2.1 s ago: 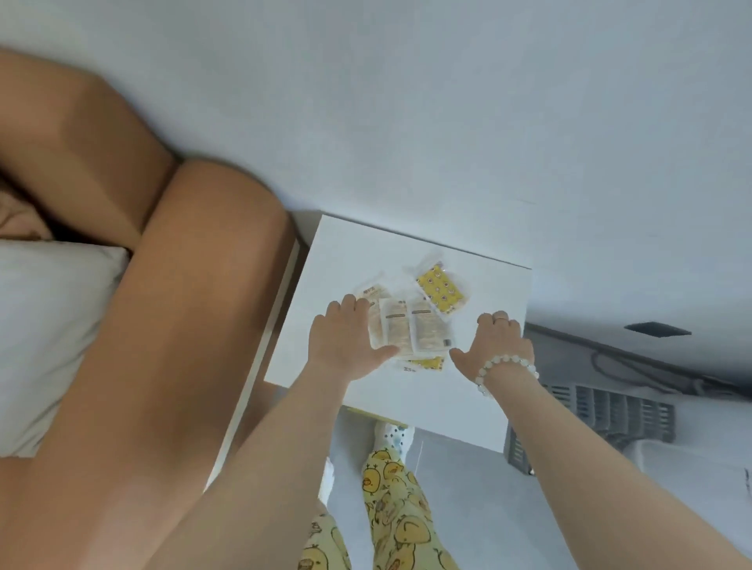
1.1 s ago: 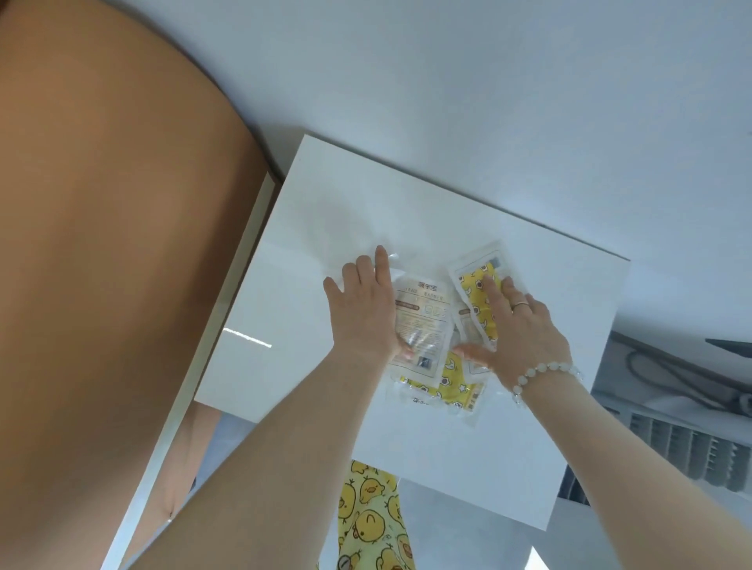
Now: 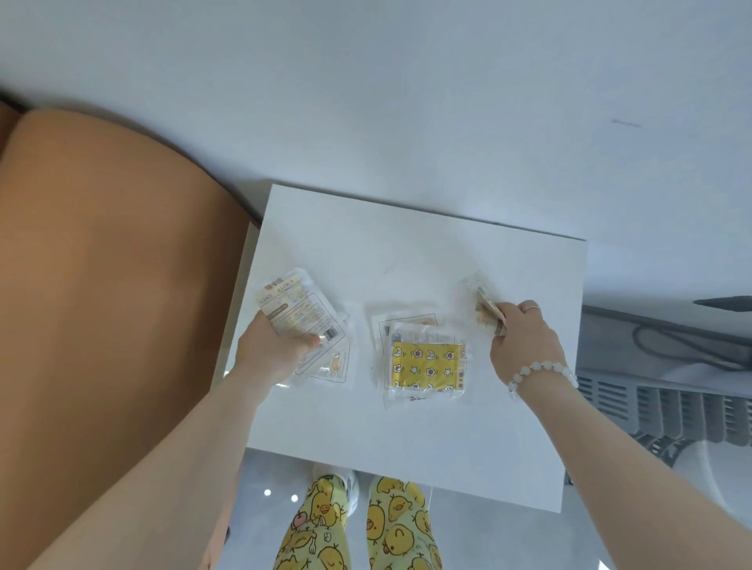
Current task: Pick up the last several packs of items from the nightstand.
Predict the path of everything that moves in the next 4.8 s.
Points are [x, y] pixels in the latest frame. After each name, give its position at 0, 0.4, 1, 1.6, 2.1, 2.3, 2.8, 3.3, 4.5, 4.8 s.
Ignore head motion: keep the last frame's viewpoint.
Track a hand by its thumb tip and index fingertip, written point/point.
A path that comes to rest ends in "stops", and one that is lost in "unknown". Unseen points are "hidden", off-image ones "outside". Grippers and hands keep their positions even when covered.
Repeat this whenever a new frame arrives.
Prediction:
bunch of white and beige printed packets: [304, 323] [325, 278] hidden hidden hidden hidden hidden hidden hidden hidden
bunch of yellow patterned packets: [488, 309] [531, 324] [680, 318] outside hidden hidden hidden hidden hidden hidden
left hand: [320, 336]/[300, 314] [343, 306]/[330, 277] [637, 263]/[598, 168] unknown
right hand: [505, 327]/[494, 308] [555, 343]/[576, 352] outside unknown

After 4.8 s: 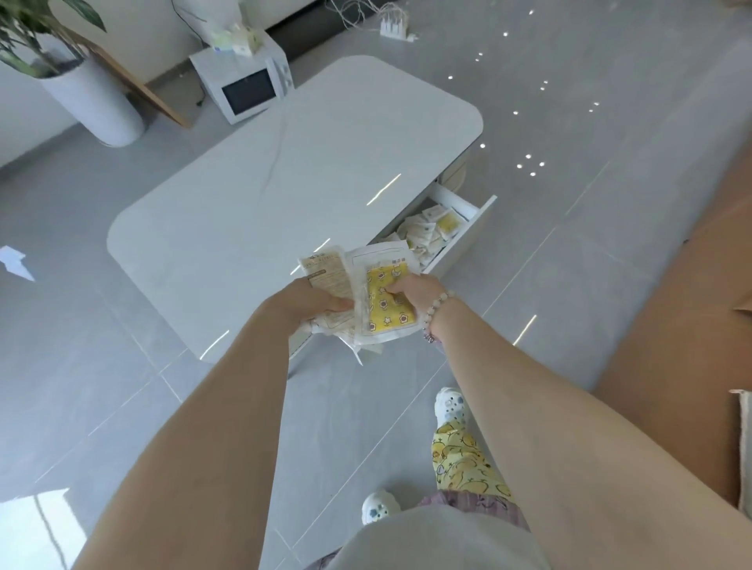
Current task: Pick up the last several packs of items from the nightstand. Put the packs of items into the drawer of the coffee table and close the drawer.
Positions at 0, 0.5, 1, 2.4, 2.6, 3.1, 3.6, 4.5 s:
bunch of white and beige printed packets: [333, 289] [414, 221] [410, 190] [415, 238] [416, 239] [414, 229] [418, 205] hidden
bunch of yellow patterned packets: [389, 294] [457, 232] [448, 204] [429, 236] [429, 234] [431, 231] hidden hidden
left hand: [354, 307]/[352, 291] [432, 243]/[426, 233] [429, 206]/[421, 202] [417, 233]/[396, 239] [415, 235]/[401, 243] [414, 234]/[399, 238] [406, 196]/[396, 206] [177, 220]/[171, 252]
right hand: [384, 290]/[388, 293] [447, 226]/[451, 227] [438, 193]/[446, 203] [424, 231]/[431, 229] [425, 228]/[432, 223] [433, 227]/[441, 216] [404, 166]/[405, 163] [190, 174]/[188, 185]

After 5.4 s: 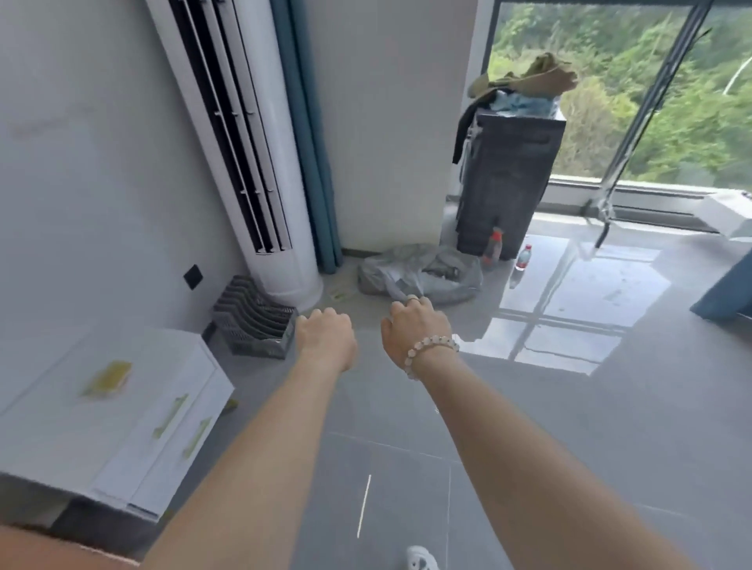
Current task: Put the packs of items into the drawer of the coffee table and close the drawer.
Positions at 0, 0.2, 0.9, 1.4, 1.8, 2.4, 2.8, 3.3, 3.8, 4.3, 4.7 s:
yellow patterned packet: [109, 378] [109, 378] [109, 378] [109, 378] [109, 378] [109, 378] [116, 372] [121, 377] [118, 307] [158, 233] [250, 222]
left hand: [345, 325]/[337, 318] [304, 313]/[292, 312] [126, 342]/[114, 354] [40, 327]/[33, 332] [38, 330]/[35, 336] [70, 359]/[53, 363] [120, 368]/[73, 379] [119, 379]/[108, 385] [109, 311]/[104, 309] [146, 239]/[150, 231] [235, 219]/[245, 212]
right hand: [387, 309]/[394, 306] [352, 292]/[357, 293] [171, 300]/[178, 302] [87, 285]/[100, 289] [82, 281]/[96, 286] [109, 303]/[119, 309] [138, 315]/[147, 320] [129, 330]/[138, 334] [123, 259]/[136, 263] [181, 213]/[195, 218] [270, 210]/[285, 217]

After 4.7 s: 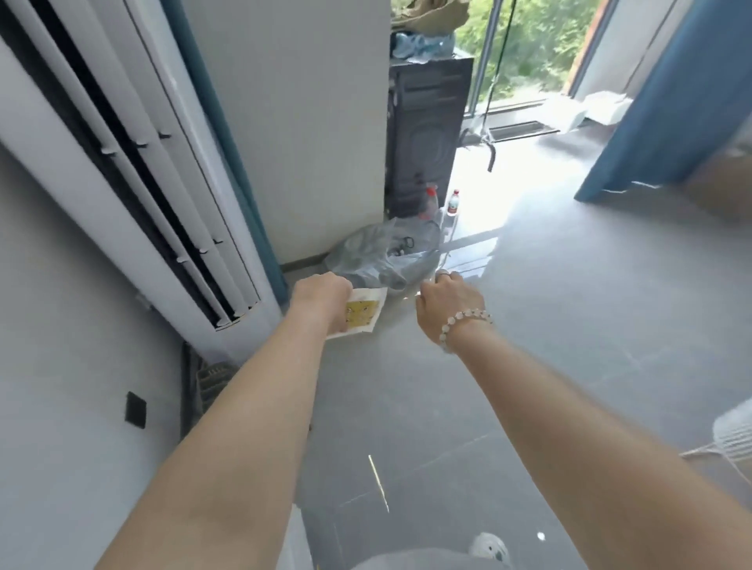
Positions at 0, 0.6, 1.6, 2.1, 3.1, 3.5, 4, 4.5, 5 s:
yellow patterned packet: [361, 313] [666, 343] outside outside outside outside outside outside outside
left hand: [343, 321]/[342, 303] [641, 326]/[645, 316] outside outside outside outside outside outside outside
right hand: [421, 287]/[425, 286] outside/[746, 340] outside outside outside outside outside outside outside

